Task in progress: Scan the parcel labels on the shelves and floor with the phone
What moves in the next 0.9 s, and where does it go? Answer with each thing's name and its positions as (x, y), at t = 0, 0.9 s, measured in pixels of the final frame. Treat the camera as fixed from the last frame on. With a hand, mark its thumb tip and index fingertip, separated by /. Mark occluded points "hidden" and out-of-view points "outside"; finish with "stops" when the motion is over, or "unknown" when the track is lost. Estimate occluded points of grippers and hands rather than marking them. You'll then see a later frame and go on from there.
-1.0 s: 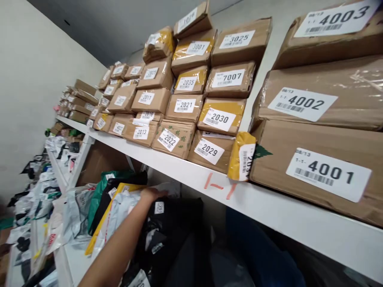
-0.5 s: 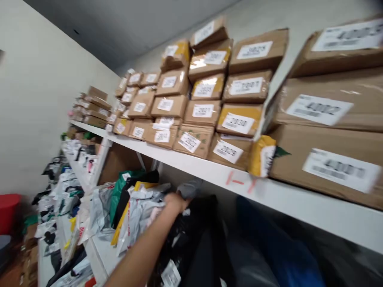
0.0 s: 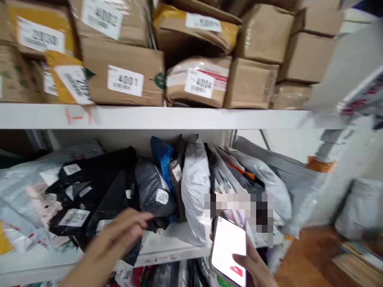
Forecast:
smartphone: (229, 250) outside
left hand: (137, 220)/(147, 213) outside
right hand: (232, 250)/(231, 226) outside

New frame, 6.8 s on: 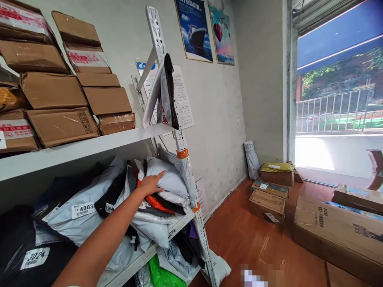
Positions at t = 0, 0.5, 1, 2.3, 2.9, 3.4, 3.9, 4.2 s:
smartphone: hidden hidden (186, 185) outside (213, 254) (193, 208) (181, 180) (177, 166)
puffy light gray mailer bag: (167, 178) (165, 181) (158, 181) (156, 178) (154, 177) (161, 180) (158, 183) hidden
left hand: (163, 187)/(163, 176) (159, 196)/(164, 182) (143, 195)/(156, 190) (157, 190)/(162, 190) (159, 191)/(165, 191) (155, 195)/(160, 196) (148, 199)/(151, 201) unknown

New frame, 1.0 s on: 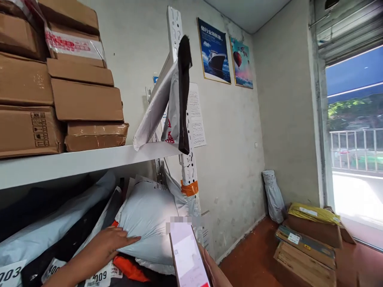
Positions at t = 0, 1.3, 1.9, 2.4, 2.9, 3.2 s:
smartphone: (189, 257) hidden hidden outside (181, 244) (179, 215)
puffy light gray mailer bag: (149, 223) (146, 219) (143, 216) (154, 222) (147, 229) hidden
left hand: (119, 248)/(142, 241) (142, 245)/(151, 243) (144, 247)/(155, 246) (138, 250)/(146, 254) (123, 262)/(126, 270) unknown

